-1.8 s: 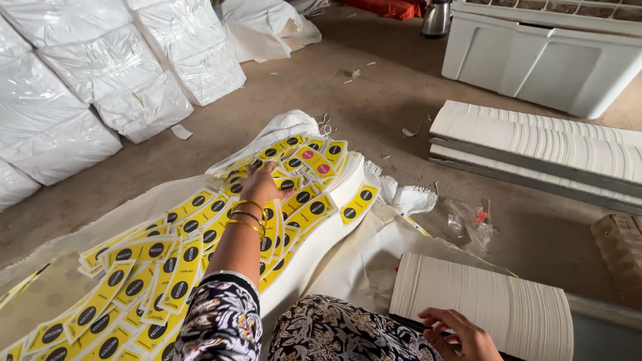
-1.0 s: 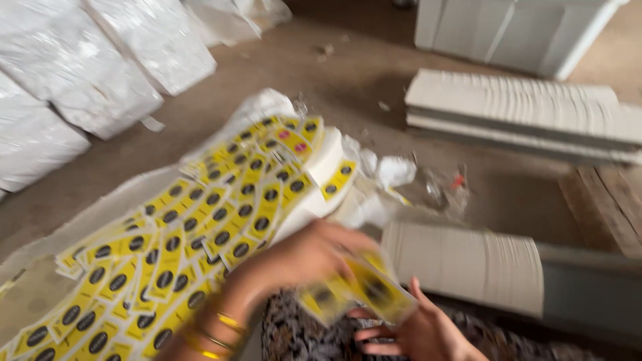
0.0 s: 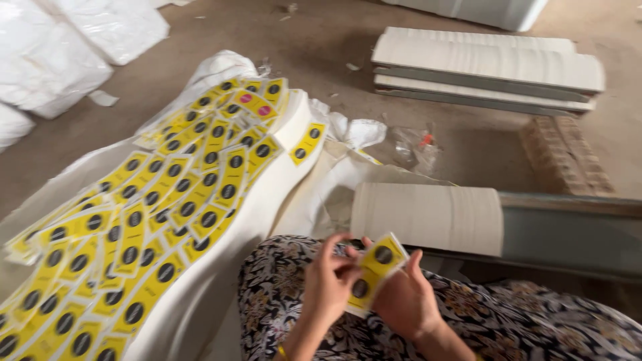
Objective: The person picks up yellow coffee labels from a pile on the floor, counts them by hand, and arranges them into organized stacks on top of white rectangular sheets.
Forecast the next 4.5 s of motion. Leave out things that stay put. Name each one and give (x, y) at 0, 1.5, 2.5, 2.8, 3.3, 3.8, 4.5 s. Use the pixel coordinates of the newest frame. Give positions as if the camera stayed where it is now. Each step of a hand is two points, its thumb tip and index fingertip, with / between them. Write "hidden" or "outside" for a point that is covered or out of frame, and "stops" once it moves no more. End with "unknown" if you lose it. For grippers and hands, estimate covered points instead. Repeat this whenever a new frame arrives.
small stack of yellow coffee labels: (375, 273) (377, 272) (377, 268) (381, 264) (388, 260) (380, 282) (386, 274)
few loose yellow coffee labels: hidden (274, 200) (348, 312) (348, 312) (348, 312) (348, 312) (361, 312)
left hand: (358, 266)/(345, 239) (231, 228)/(249, 212) (338, 259)/(324, 230) (367, 258)/(359, 241) (366, 245)/(359, 231) (316, 281)/(292, 248) (337, 269)/(305, 215)
right hand: (420, 252)/(364, 243) (382, 245)/(360, 245) (371, 266)/(360, 263) (387, 250)/(371, 256) (420, 233)/(380, 226) (361, 270)/(356, 267) (386, 241)/(364, 248)

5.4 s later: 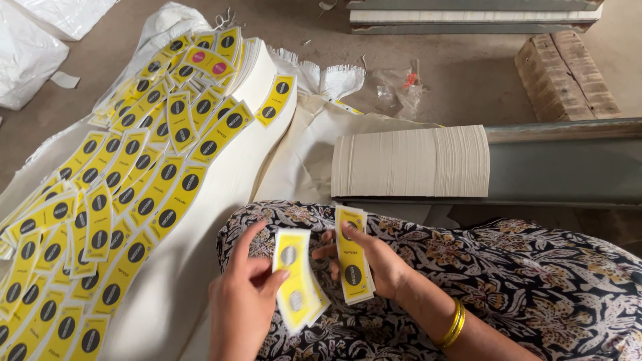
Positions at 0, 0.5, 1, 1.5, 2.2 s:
small stack of yellow coffee labels: (353, 255) (361, 245) (355, 248) (349, 265) (345, 260)
few loose yellow coffee labels: (296, 281) (295, 275) (301, 253) hidden hidden
left hand: (283, 278)/(257, 227) (288, 241)/(264, 204) (299, 252)/(285, 234) (319, 233)/(300, 200) (201, 143)/(158, 116)
right hand: (345, 223)/(326, 240) (346, 230)/(339, 221) (358, 214)/(332, 223) (336, 250)/(323, 244) (334, 276)/(327, 266)

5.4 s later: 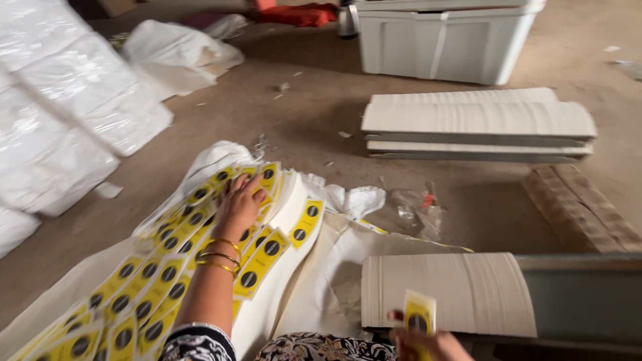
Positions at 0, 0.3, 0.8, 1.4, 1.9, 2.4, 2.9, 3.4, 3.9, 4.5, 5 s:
small stack of yellow coffee labels: (419, 319) (393, 276) (268, 169) (231, 160) (228, 162) (229, 164) (228, 165) (232, 167) (322, 171) outside outside
thick bunch of yellow coffee labels: (271, 179) (271, 179) (271, 179) (275, 166) (261, 161) (262, 166) (252, 161) (322, 155) (443, 321) outside outside
left hand: (266, 189)/(260, 174) (252, 178)/(250, 190) (251, 179)/(261, 173) (227, 168)/(234, 169) (226, 170)/(233, 171) (224, 171)/(232, 171) (224, 172)/(231, 174) (226, 172)/(231, 176) (299, 207)/(312, 198) outside outside
right hand: (400, 334)/(393, 317) (372, 250)/(366, 252) (255, 146)/(250, 155) (271, 164)/(281, 160) (267, 152)/(277, 144) (265, 153)/(288, 141) (258, 160)/(267, 154) (334, 149)/(335, 142) (476, 321)/(457, 307) outside outside

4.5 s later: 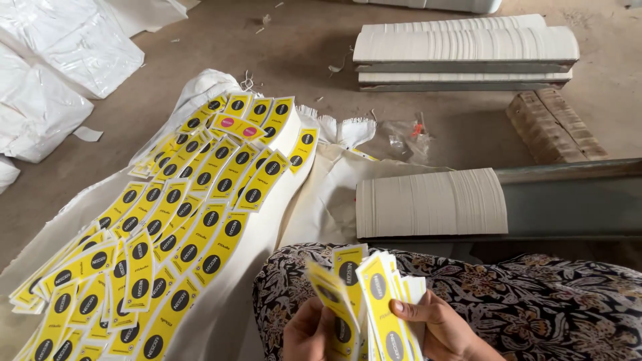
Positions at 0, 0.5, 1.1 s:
small stack of yellow coffee labels: (336, 306) (317, 330) (276, 308)
thick bunch of yellow coffee labels: (386, 306) (364, 323) (365, 321)
left hand: (328, 308)/(335, 311) (309, 333)/(315, 327) (264, 319)/(258, 311)
right hand: (391, 298)/(383, 291) (374, 317)/(358, 300) (371, 310)/(377, 299)

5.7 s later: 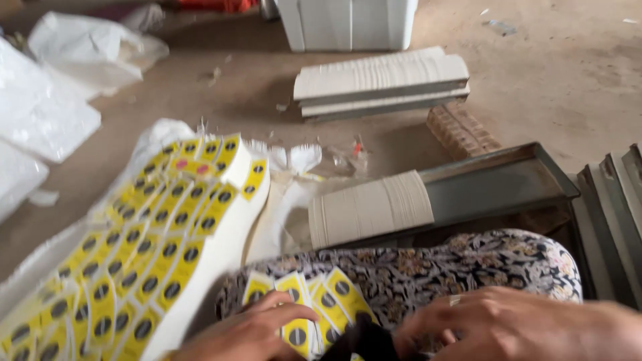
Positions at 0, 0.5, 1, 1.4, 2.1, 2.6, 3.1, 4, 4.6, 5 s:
small stack of yellow coffee labels: (257, 291) (257, 291) (257, 291) (232, 315) (224, 306) (230, 313) (222, 306) stops
thick bunch of yellow coffee labels: (326, 306) (326, 306) (326, 306) (302, 320) (318, 323) (319, 326) (324, 323) (325, 312) (340, 322) (345, 307)

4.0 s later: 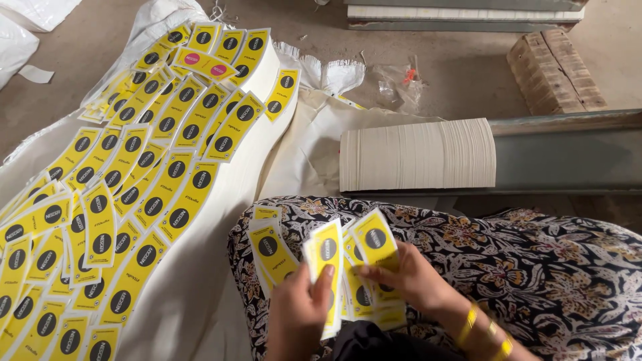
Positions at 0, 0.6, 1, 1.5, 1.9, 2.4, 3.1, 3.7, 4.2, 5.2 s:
small stack of yellow coffee labels: (273, 256) (273, 256) (273, 256) (273, 256) (273, 256) (270, 254) (265, 263) (260, 259) (238, 257) (283, 244)
thick bunch of yellow coffee labels: (369, 266) (380, 276) (389, 265) stops
left hand: (333, 272)/(327, 287) (278, 249)/(290, 240) (370, 283)/(376, 279) (348, 270)/(351, 250) (298, 261)/(293, 235) (268, 247)/(244, 213) (280, 291)/(271, 288) (269, 281)/(259, 257) (198, 270)/(194, 242) (288, 257)/(260, 216)
right hand: (363, 273)/(355, 260) (376, 283)/(381, 249) (385, 260)/(354, 263) (372, 310)/(355, 297) (362, 322)/(340, 309) (354, 283)/(341, 277) (269, 234)/(234, 225) (278, 233)/(273, 219) (286, 247)/(284, 229) (356, 180)/(333, 185)

